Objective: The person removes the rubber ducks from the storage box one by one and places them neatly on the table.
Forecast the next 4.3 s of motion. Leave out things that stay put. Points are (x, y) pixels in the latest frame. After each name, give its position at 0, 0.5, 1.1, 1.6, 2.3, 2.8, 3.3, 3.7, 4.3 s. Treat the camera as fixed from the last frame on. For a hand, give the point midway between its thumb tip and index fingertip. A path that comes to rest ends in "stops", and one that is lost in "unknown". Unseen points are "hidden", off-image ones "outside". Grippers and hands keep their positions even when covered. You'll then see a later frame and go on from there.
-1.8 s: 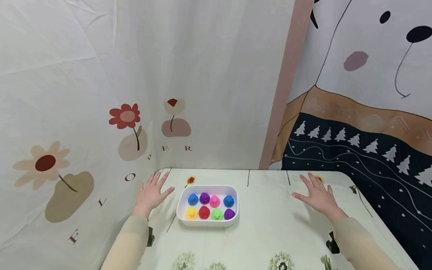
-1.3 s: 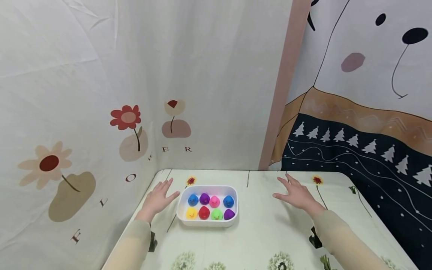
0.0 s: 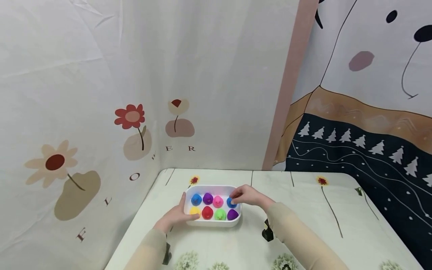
purple rubber duck: (233, 214) (233, 214) (233, 214) (232, 215) (231, 215) (231, 211) (231, 210) (232, 208) (237, 203)
right hand: (225, 200) (225, 208) (225, 215) (226, 217) (225, 216) (224, 212) (224, 211) (225, 207) (230, 202)

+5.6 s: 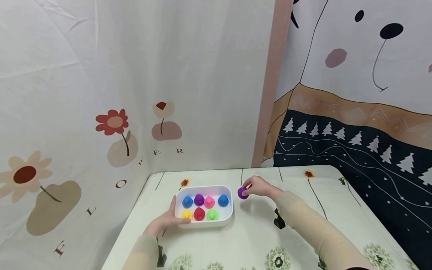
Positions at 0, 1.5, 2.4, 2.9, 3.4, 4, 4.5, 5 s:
right hand: (236, 193) (239, 197) (238, 195) (234, 187) (220, 189) (216, 192) (215, 199) (216, 202)

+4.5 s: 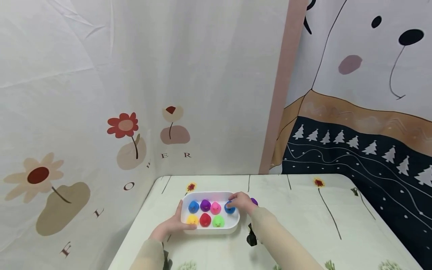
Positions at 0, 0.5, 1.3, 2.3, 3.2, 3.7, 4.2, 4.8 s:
blue rubber duck: (229, 208) (230, 207) (230, 207) (230, 201) (233, 200) (235, 198) (242, 195) (250, 195)
right hand: (221, 204) (222, 207) (223, 207) (224, 201) (226, 201) (229, 198) (236, 195) (244, 194)

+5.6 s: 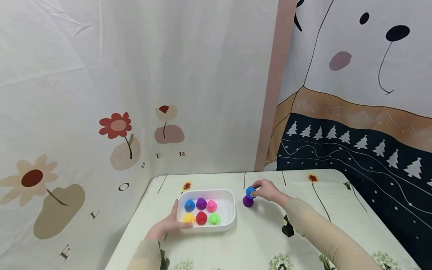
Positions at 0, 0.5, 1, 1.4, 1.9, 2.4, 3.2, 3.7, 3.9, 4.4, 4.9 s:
blue rubber duck: (251, 192) (256, 193) (259, 195) (262, 198) stops
right hand: (245, 192) (250, 193) (253, 195) (255, 198) (258, 200) (256, 200) (251, 194) (232, 190) (224, 190) (208, 197) (207, 205)

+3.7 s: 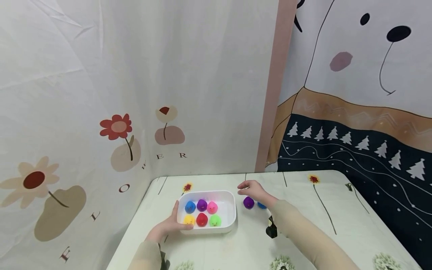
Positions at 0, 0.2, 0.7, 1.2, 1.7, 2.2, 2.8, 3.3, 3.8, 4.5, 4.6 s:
green rubber duck: (215, 221) (215, 221) (215, 221) (215, 221) (215, 221) (215, 222) (215, 222) (215, 221) (213, 219) (215, 212) (215, 210)
right hand: (232, 191) (225, 192) (209, 198) (207, 207) (206, 217) (207, 222) (208, 223) (207, 222) (205, 218) (207, 212) (208, 210)

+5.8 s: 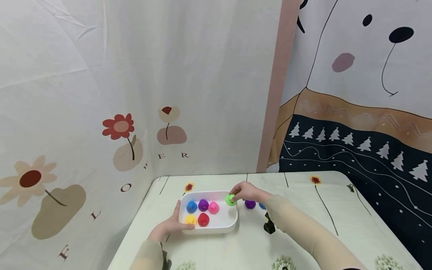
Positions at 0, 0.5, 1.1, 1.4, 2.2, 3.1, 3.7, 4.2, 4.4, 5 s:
green rubber duck: (231, 200) (240, 196) (251, 194) (257, 194) (269, 194) (278, 199) (278, 201) stops
right hand: (224, 199) (233, 195) (245, 194) (251, 194) (263, 194) (271, 199) (272, 201) (272, 202) (272, 202) (268, 195)

